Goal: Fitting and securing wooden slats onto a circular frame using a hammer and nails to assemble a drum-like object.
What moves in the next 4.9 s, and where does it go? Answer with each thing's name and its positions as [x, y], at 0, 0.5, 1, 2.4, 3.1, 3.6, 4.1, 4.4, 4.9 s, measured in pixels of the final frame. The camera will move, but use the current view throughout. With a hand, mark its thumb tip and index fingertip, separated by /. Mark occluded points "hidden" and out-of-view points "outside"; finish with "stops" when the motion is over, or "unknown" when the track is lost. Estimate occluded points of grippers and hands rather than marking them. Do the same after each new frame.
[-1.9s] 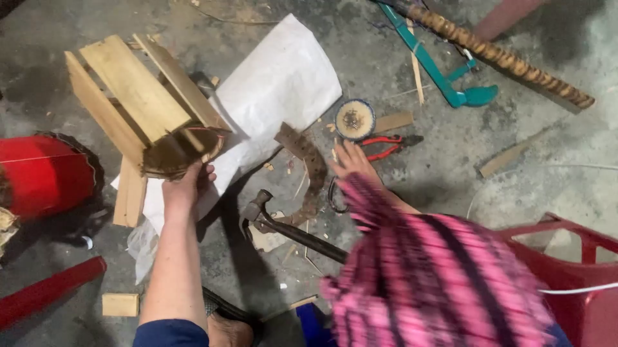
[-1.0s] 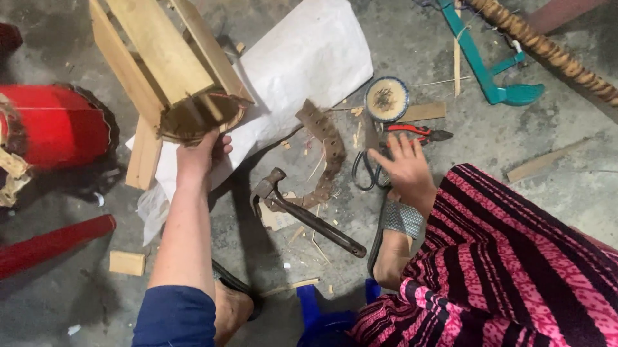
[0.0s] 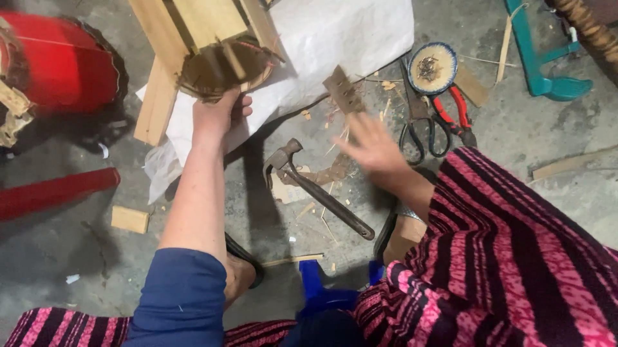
wooden slatted drum frame: [210, 34] [222, 54] [228, 64] [200, 1] [199, 1] [200, 2] stops
curved brown perforated strip: [352, 116] [377, 137] [383, 143] stops
left hand: [235, 88]/[235, 91] [236, 86]/[240, 87] [236, 84]/[240, 86] [239, 76]/[239, 82] stops
right hand: [351, 144]/[330, 138] [363, 154]/[367, 150] [366, 169]/[368, 169] [429, 65]/[434, 62] [450, 57]/[446, 58] [449, 62]/[449, 62] [437, 69]/[442, 71] [448, 66]/[450, 62] [446, 69]/[449, 52]

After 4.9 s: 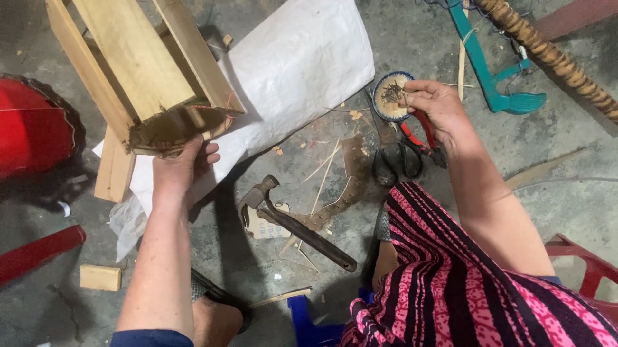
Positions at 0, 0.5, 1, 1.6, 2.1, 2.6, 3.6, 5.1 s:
right hand: [407, 102]/[408, 85] [402, 108]/[402, 88] [400, 94]/[406, 94] [404, 93]/[404, 89] [402, 95]/[404, 94] [415, 95]/[414, 82] [397, 95]/[403, 91] [417, 90]/[417, 76]

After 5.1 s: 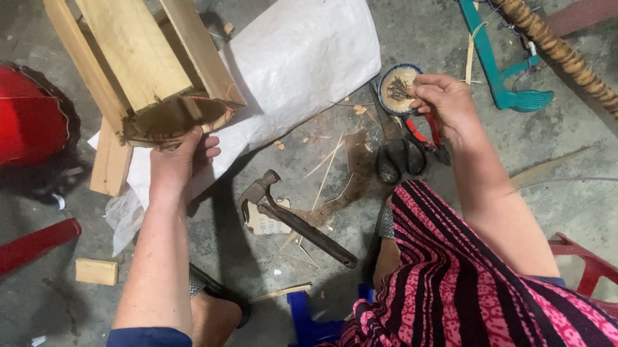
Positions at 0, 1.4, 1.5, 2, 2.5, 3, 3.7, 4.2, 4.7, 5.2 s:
wooden slatted drum frame: [145, 66] [143, 71] [142, 71] [140, 71] [141, 70] [142, 72] [202, 102] [174, 72] [161, 65] [156, 62]
blue-rimmed bowl of nails: [400, 89] [400, 89] [400, 89] [400, 89] [400, 89] [400, 89] [423, 65] [408, 79] [404, 80] [438, 54]
left hand: [197, 128]/[200, 135] [195, 129]/[199, 138] [196, 128]/[198, 138] [194, 129]/[196, 138] [194, 128]/[198, 137] [195, 130]/[197, 138] [206, 114]/[214, 115] [204, 121]/[212, 124] [203, 120]/[207, 128] [200, 119]/[205, 127]
right hand: [420, 90]/[420, 77] [414, 95]/[416, 94] [408, 102]/[414, 97] [415, 90]/[418, 94] [410, 92]/[413, 93] [414, 86]/[413, 82] [425, 77]/[432, 74] [401, 88]/[410, 77] [388, 96]/[399, 88] [405, 89]/[419, 86]

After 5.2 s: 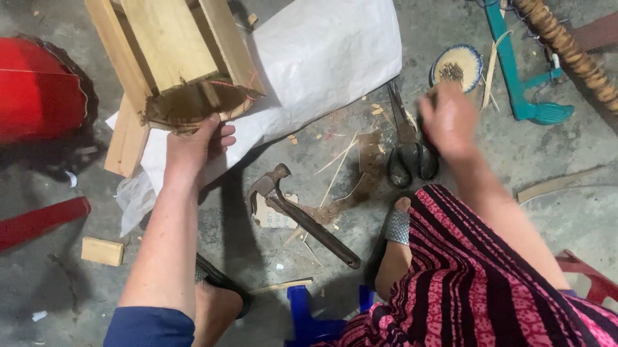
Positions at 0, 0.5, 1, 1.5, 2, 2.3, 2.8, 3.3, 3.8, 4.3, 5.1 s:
wooden slatted drum frame: [176, 56] [172, 58] [175, 61] [181, 69] [170, 47] [165, 37] stops
black-handled scissors: [408, 142] [429, 144] [451, 149] [416, 155] [423, 152] stops
right hand: [419, 100]/[433, 98] [423, 124]/[437, 123] [452, 140]/[450, 134] [406, 143]/[416, 128] [475, 83]/[473, 79] [452, 75]/[461, 65] [461, 67]/[463, 62] [454, 69]/[457, 71] [476, 61]/[469, 60] [480, 63]/[472, 59] [468, 64]/[466, 56]

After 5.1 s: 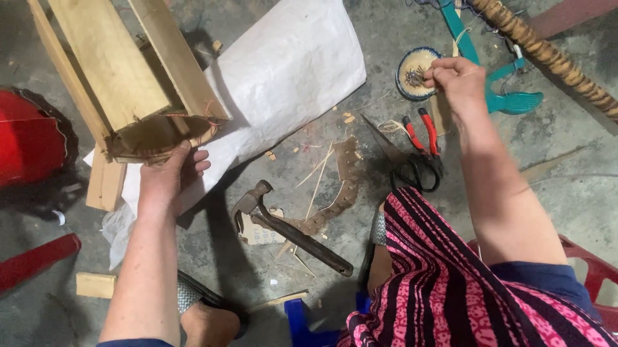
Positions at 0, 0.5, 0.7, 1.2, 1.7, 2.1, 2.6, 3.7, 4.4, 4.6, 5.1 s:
wooden slatted drum frame: [127, 77] [125, 78] [128, 79] [127, 78] [152, 80] [164, 68] [151, 59] [139, 66] [136, 67] [138, 73] [143, 71]
left hand: [183, 143]/[189, 146] [183, 143]/[189, 147] [183, 143]/[189, 145] [182, 143]/[188, 145] [192, 141]/[199, 141] [199, 134]/[207, 135] [196, 129]/[204, 132] [193, 133]/[208, 139] [190, 132]/[211, 140] stops
right hand: [436, 70]/[434, 62] [414, 74]/[416, 73] [424, 71]/[423, 72] [435, 66]/[431, 58] [441, 55]/[441, 50] [431, 65]/[419, 51] [254, 145]/[254, 144] [216, 119]/[213, 117] [218, 117]/[213, 116] [200, 122]/[194, 122] [207, 119]/[207, 119]

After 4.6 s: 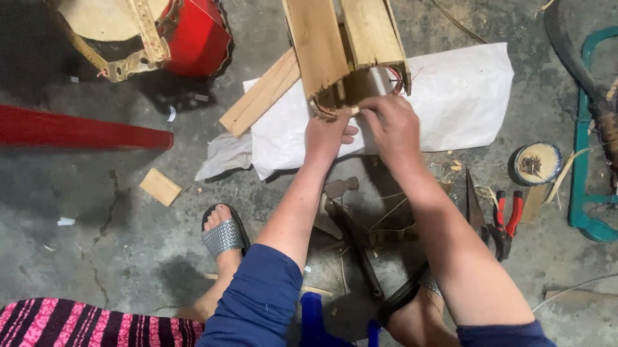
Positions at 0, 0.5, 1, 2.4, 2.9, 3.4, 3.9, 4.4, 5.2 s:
left hand: [348, 111]/[353, 127] [350, 109]/[355, 126] [352, 108]/[356, 127] [353, 106]/[358, 125] [343, 123]/[341, 126] [356, 116]/[353, 109] stops

